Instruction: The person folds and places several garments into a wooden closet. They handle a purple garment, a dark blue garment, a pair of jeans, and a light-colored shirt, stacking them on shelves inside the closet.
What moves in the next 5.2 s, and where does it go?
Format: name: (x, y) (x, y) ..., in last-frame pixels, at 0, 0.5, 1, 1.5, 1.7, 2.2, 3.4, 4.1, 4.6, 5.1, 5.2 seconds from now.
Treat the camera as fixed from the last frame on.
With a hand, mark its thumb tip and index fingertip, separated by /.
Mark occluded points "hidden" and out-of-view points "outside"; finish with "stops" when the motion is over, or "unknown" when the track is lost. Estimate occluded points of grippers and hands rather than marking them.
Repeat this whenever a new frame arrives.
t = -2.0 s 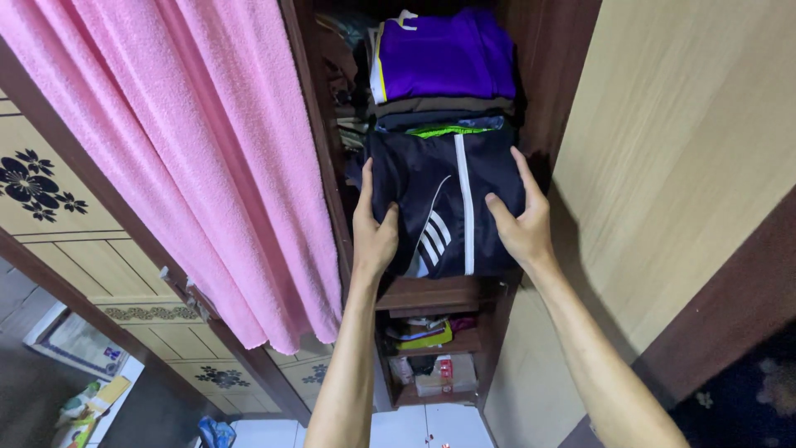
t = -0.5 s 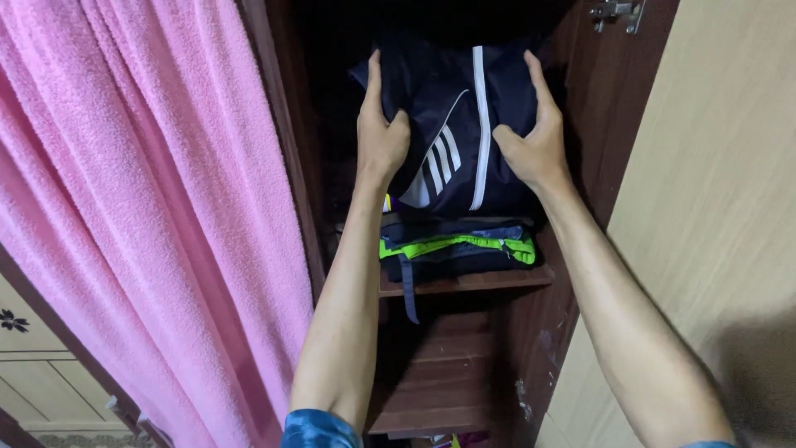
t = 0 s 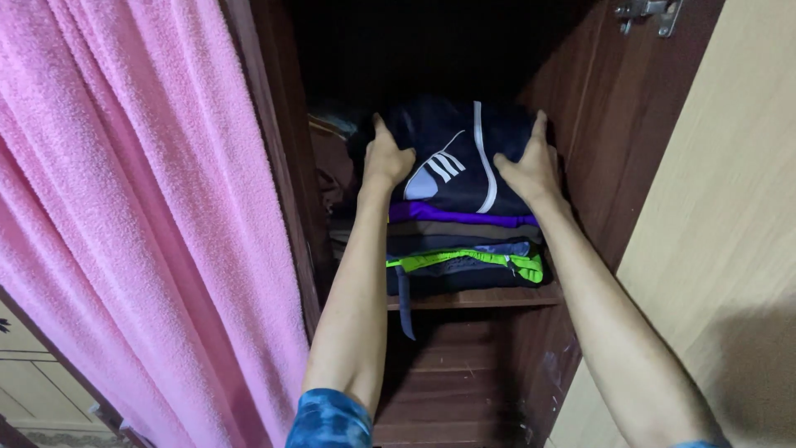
folded navy jacket with white stripes: (458, 159) (453, 159) (460, 161) (467, 168) (466, 173) (466, 178) (456, 177) (469, 183) stops
left hand: (410, 152)/(375, 114) (401, 157)/(369, 116) (440, 154)/(417, 141) (448, 170)/(419, 160) (444, 173)/(418, 164) (438, 200)/(421, 186) (441, 230)/(415, 192) (434, 273)/(408, 226) (441, 324)/(416, 278) (451, 383)/(423, 343) (450, 397)/(420, 355)
right hand: (502, 159)/(545, 110) (503, 148)/(534, 112) (508, 145)/(526, 110) (489, 167)/(508, 161) (494, 175)/(512, 166) (508, 207)/(503, 190) (491, 228)/(508, 197) (503, 280)/(526, 239) (504, 327)/(521, 292) (503, 387)/(517, 349) (503, 398)/(515, 361)

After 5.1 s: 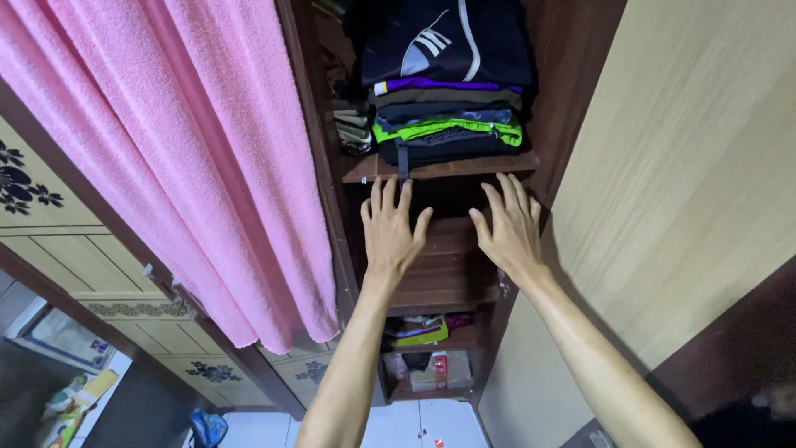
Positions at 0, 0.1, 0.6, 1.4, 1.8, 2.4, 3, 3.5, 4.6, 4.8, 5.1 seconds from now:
left hand: (431, 209)/(410, 184) (430, 218)/(407, 193) (415, 271)/(394, 250) (389, 340)/(364, 321) (354, 372)/(329, 354) (290, 431)/(267, 422) outside outside outside outside outside
right hand: (471, 210)/(484, 185) (470, 218)/(482, 195) (458, 266)/(468, 242) (432, 328)/(439, 304) (402, 354)/(409, 328) (345, 397)/(351, 370) (296, 433)/(297, 405) (265, 438)/(261, 412) outside outside outside

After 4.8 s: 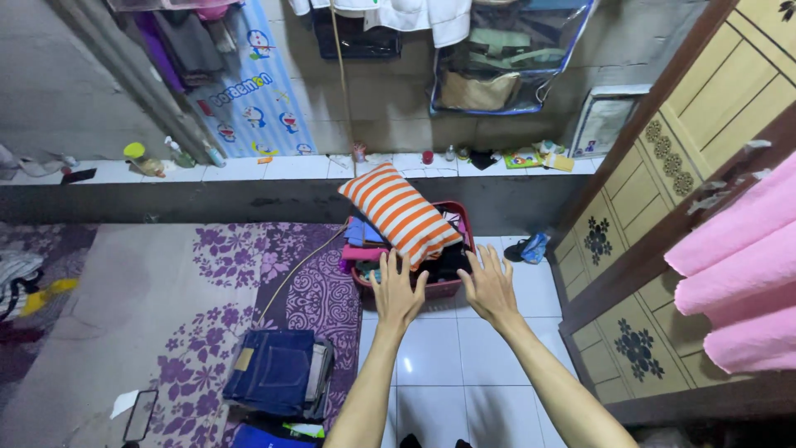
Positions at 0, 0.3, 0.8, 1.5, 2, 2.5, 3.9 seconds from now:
left hand: (427, 273)/(408, 256) (393, 275)/(375, 259) (352, 283)/(333, 269) (317, 293)/(294, 287) (295, 309)/(270, 310) (278, 328)/(256, 338) (275, 362)/(258, 378)
right hand: (458, 270)/(466, 252) (427, 269)/(434, 250) (385, 272)/(390, 252) (347, 273)/(347, 254) (326, 280)/(322, 262) (305, 296)/(301, 281) (293, 327)/(290, 315)

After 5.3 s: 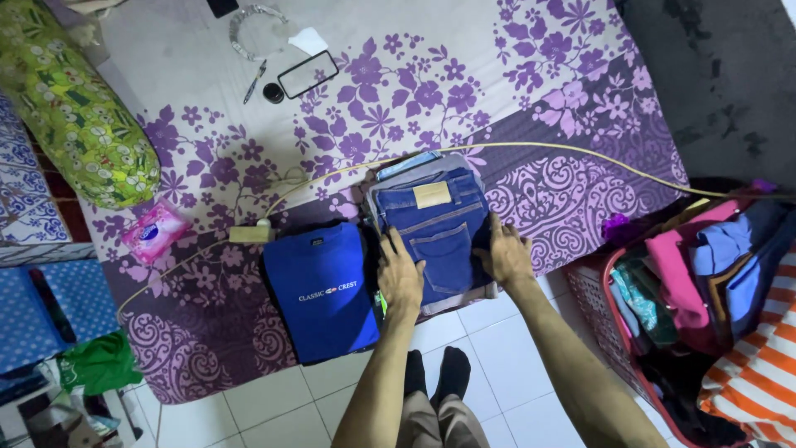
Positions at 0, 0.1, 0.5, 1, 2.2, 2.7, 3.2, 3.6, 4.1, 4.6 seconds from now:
folded blue jeans: (435, 236) (437, 236) (437, 239) (438, 239) (447, 279) (462, 285) (514, 304) (582, 330) (686, 386) outside
left hand: (423, 264)/(392, 229) (424, 264)/(392, 229) (422, 266)/(390, 232) (418, 267)/(384, 240) (416, 274)/(390, 263) (423, 274)/(402, 259) (467, 282)/(447, 257) (527, 295)/(505, 261) (625, 339)/(590, 287) (747, 394)/(703, 327)
right hand: (475, 254)/(495, 214) (477, 253)/(494, 212) (477, 256)/(495, 225) (483, 251)/(498, 231) (473, 268)/(484, 264) (502, 280)/(508, 265) (574, 308)/(562, 301) (664, 344)/(648, 322) (794, 416)/(764, 382) outside

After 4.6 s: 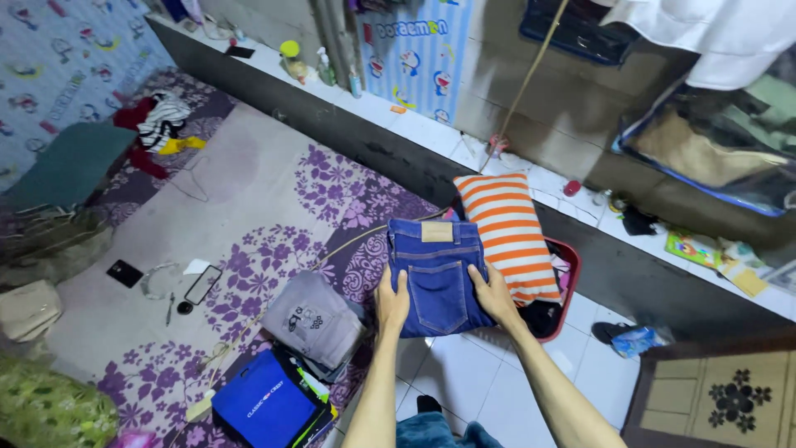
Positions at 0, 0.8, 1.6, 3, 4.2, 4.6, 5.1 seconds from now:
folded blue jeans: (437, 276) (475, 271) (519, 322) outside outside outside outside
left hand: (401, 270)/(389, 260) (443, 252)/(437, 239) (491, 287)/(494, 271) (600, 429)/(606, 411) outside outside outside
right hand: (470, 264)/(466, 263) (516, 266)/(508, 272) (568, 338)/(557, 338) outside outside outside outside

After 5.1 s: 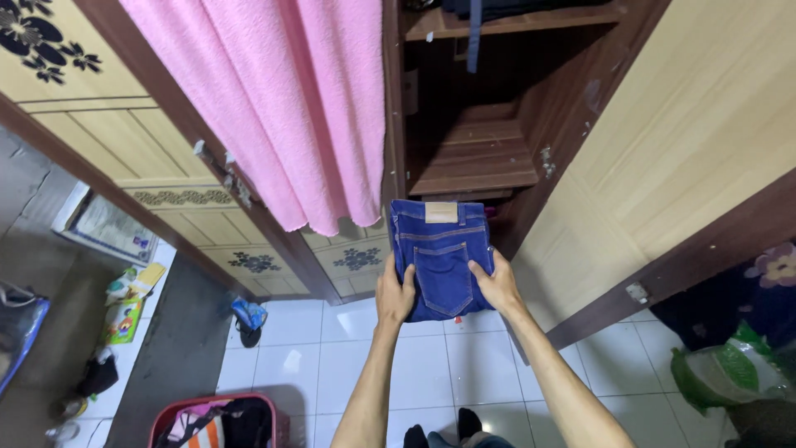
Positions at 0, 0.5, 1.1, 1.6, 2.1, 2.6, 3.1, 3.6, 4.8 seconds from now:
folded blue jeans: (442, 259) (479, 232) (512, 191) (513, 178) (494, 168) (489, 167) (484, 166) (479, 170) (473, 158)
left hand: (410, 264)/(401, 251) (446, 237)/(441, 221) (477, 200)/(470, 180) (475, 186)/(469, 168) (461, 172)/(452, 159) (466, 180)/(454, 166) (461, 183)/(452, 171) (468, 175)/(452, 169) (460, 188)/(451, 170)
right hand: (468, 257)/(472, 252) (512, 239)/(518, 223) (544, 199)/(548, 185) (544, 186)/(545, 178) (526, 176)/(528, 170) (513, 174)/(520, 169) (508, 187)/(519, 160) (503, 185)/(509, 170) (494, 186)/(498, 173)

